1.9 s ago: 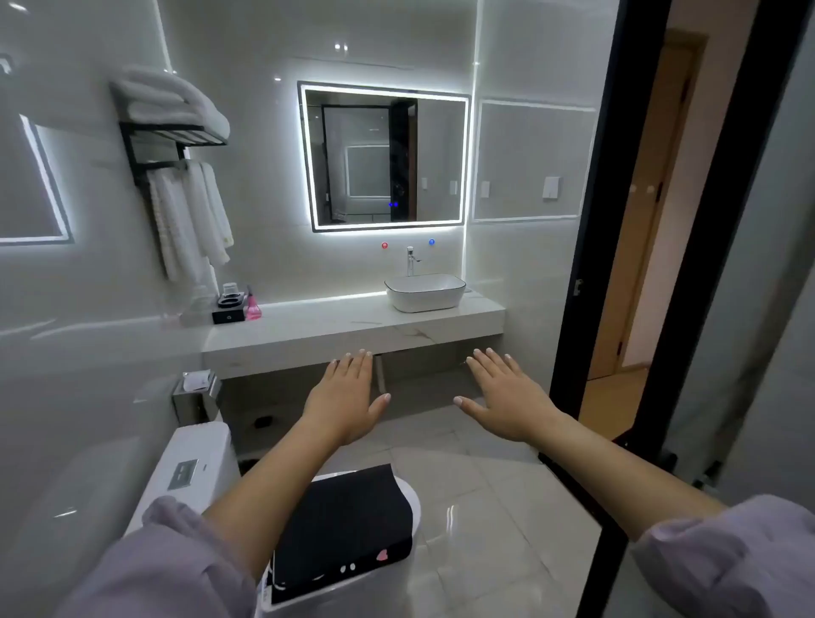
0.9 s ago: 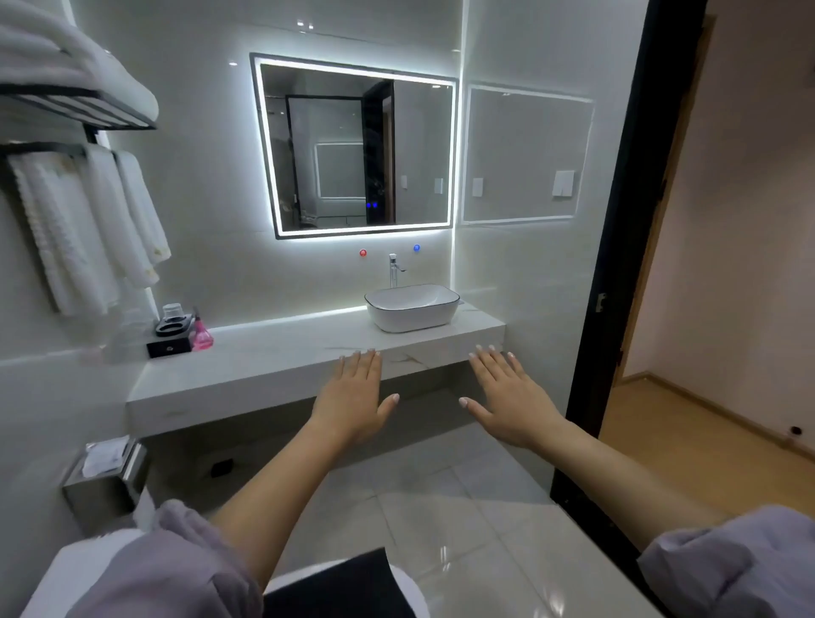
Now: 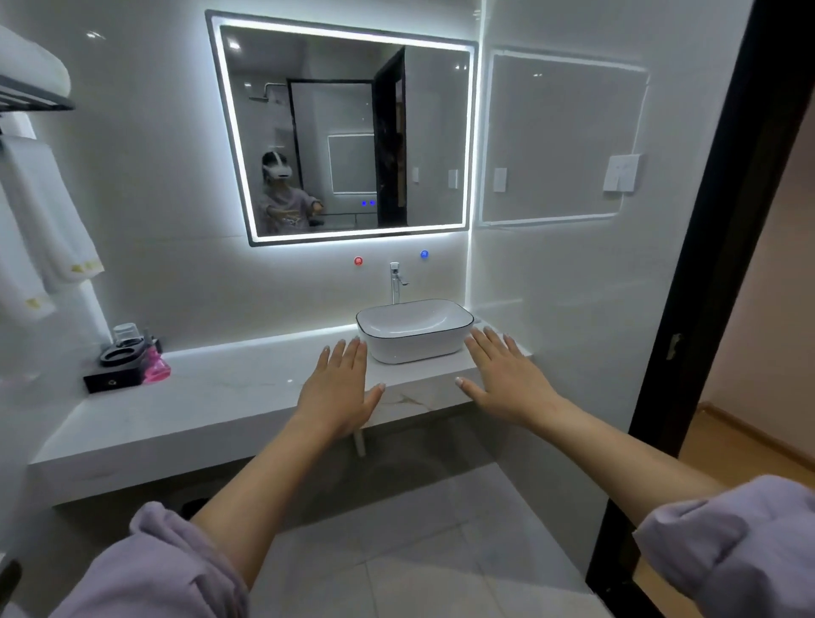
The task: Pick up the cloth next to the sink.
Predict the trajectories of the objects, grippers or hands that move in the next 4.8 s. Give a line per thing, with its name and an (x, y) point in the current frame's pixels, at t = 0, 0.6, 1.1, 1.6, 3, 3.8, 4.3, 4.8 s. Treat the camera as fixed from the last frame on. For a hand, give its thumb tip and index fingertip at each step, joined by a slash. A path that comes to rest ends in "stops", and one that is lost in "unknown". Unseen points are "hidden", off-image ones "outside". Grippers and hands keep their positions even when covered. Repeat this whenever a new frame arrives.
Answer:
left hand: (383, 377)/(362, 334) (460, 309)/(439, 280) (445, 290)/(427, 269) (417, 258)/(404, 240) (427, 258)/(415, 250) (448, 294)/(438, 292) (455, 312)/(449, 315) (455, 322)/(451, 318)
right hand: (457, 374)/(468, 328) (519, 306)/(522, 278) (491, 286)/(495, 263) (449, 254)/(453, 235) (447, 258)/(448, 248) (464, 299)/(469, 294) (469, 317)/(472, 315) (467, 322)/(472, 320)

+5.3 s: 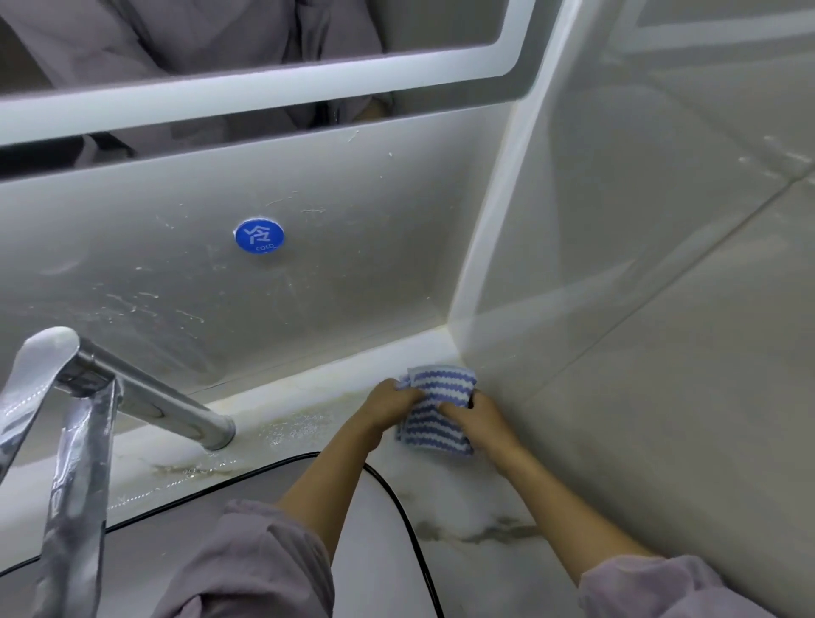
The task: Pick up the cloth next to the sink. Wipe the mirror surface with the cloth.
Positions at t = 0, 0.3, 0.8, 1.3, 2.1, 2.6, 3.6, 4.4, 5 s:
blue and white striped cloth: (437, 409) (432, 399) (404, 454) outside outside hidden hidden hidden hidden
left hand: (422, 392)/(424, 398) (415, 367)/(409, 365) (387, 454)/(375, 430) outside/(224, 593) outside unknown
right hand: (435, 403)/(436, 394) (433, 393)/(432, 388) (411, 431)/(395, 419) outside/(270, 569) outside unknown

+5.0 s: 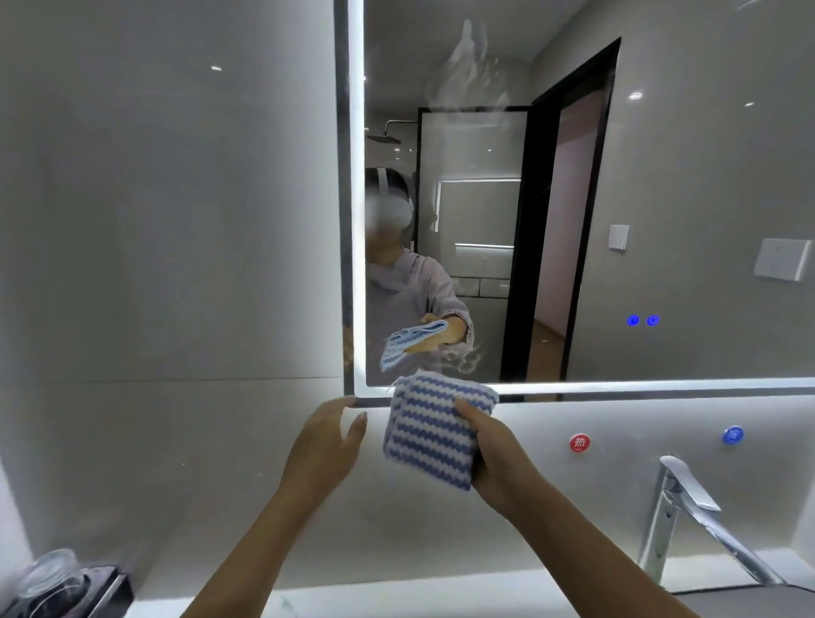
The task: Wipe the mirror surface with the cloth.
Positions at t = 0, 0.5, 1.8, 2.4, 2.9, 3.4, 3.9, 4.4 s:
blue and white striped cloth: (438, 428) (503, 316) (476, 305) (457, 383) (452, 362) (451, 261) (453, 382) (455, 375)
left hand: (360, 410)/(351, 392) (395, 385)/(377, 336) (393, 379)/(377, 339) stops
right hand: (450, 402)/(438, 407) (520, 295)/(506, 299) (450, 314)/(461, 278) (433, 404)/(433, 366) (428, 383)/(422, 347) (418, 277)/(425, 237) (432, 406)/(423, 373) (440, 392)/(427, 361)

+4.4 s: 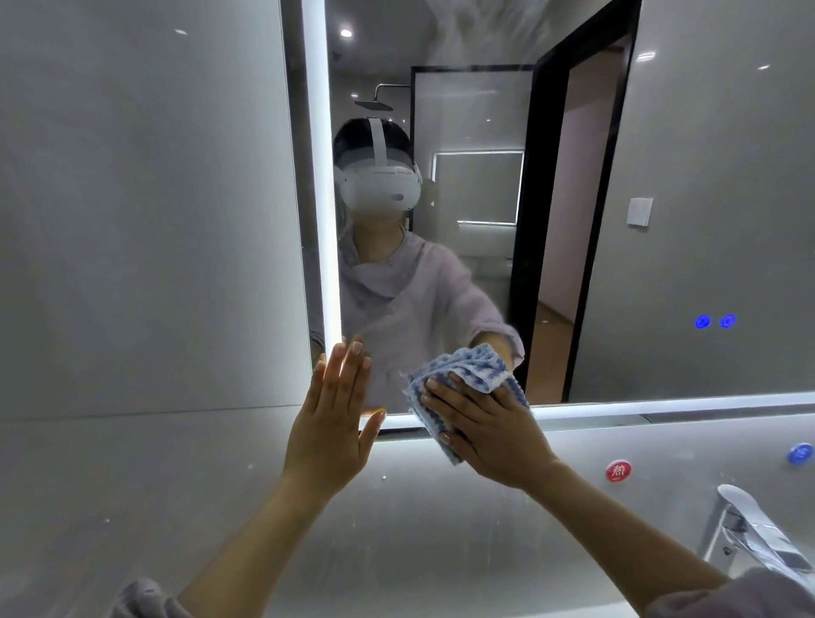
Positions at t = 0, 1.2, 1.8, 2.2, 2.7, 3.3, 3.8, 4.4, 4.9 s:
blue and white striped cloth: (466, 399) (324, 267) (466, 205) (495, 223) (420, 269) (586, 294) (573, 302) (454, 347) (614, 354)
right hand: (446, 421)/(427, 380) (294, 299)/(272, 246) (422, 218)/(433, 156) (456, 223)/(495, 173) (380, 287)/(394, 233) (544, 305)/(568, 256) (529, 315)/(563, 263) (423, 373)/(423, 324) (576, 363)/(594, 316)

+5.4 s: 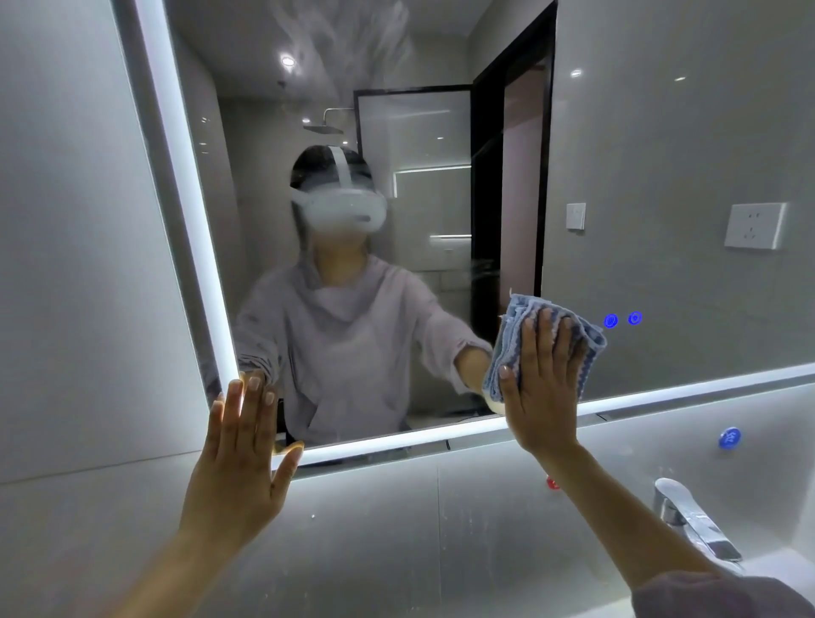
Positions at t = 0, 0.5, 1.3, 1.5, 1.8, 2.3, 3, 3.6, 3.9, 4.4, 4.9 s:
blue and white striped cloth: (544, 350) (389, 311) (513, 278) (574, 273) (581, 271) (406, 248) (273, 225) (459, 207) (539, 203) (466, 197) (262, 218)
left hand: (302, 442)/(271, 381) (299, 441)/(265, 384) (300, 442)/(268, 382) (300, 442)/(267, 382) (301, 442)/(267, 383) (300, 440)/(267, 383) (310, 329)/(187, 282) (310, 344)/(190, 284) (310, 348)/(201, 285) (311, 346)/(203, 284) (311, 342)/(208, 289)
right hand: (511, 357)/(533, 315) (348, 329)/(356, 274) (477, 292)/(485, 240) (539, 279)/(556, 233) (547, 272)/(574, 233) (360, 262)/(377, 205) (240, 256)/(219, 199) (421, 224)/(421, 166) (501, 213)/(517, 162) (422, 202)/(457, 145) (214, 244)/(205, 170)

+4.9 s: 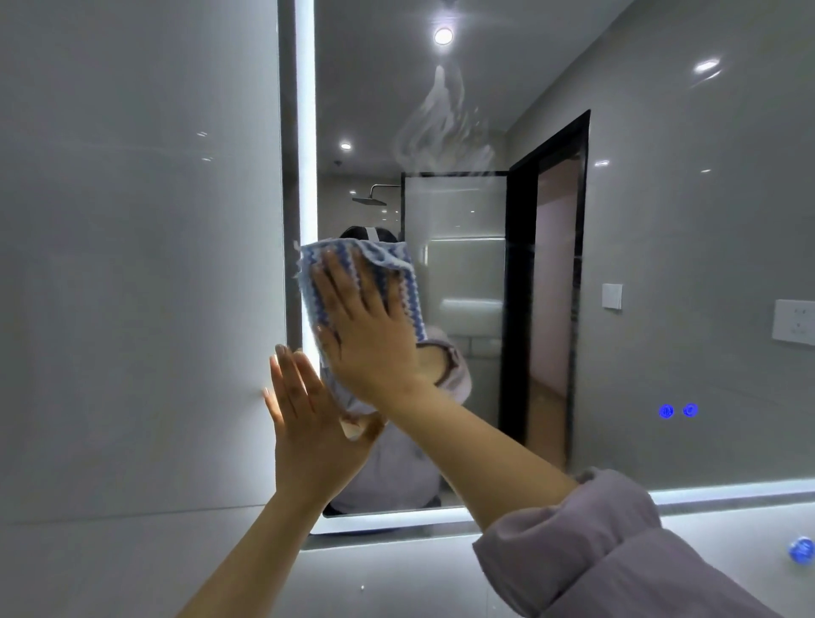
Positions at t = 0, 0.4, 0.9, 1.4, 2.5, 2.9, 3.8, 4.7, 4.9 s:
blue and white striped cloth: (362, 301) (355, 297) (557, 293) (634, 310) (366, 249) (450, 233) (633, 275) (399, 208) (363, 215)
right hand: (321, 320)/(324, 262) (326, 320)/(317, 267) (523, 301)/(540, 255) (605, 308)/(636, 277) (331, 273)/(328, 218) (416, 252)/(422, 198) (604, 272)/(639, 240) (353, 224)/(373, 167) (321, 233)/(331, 177)

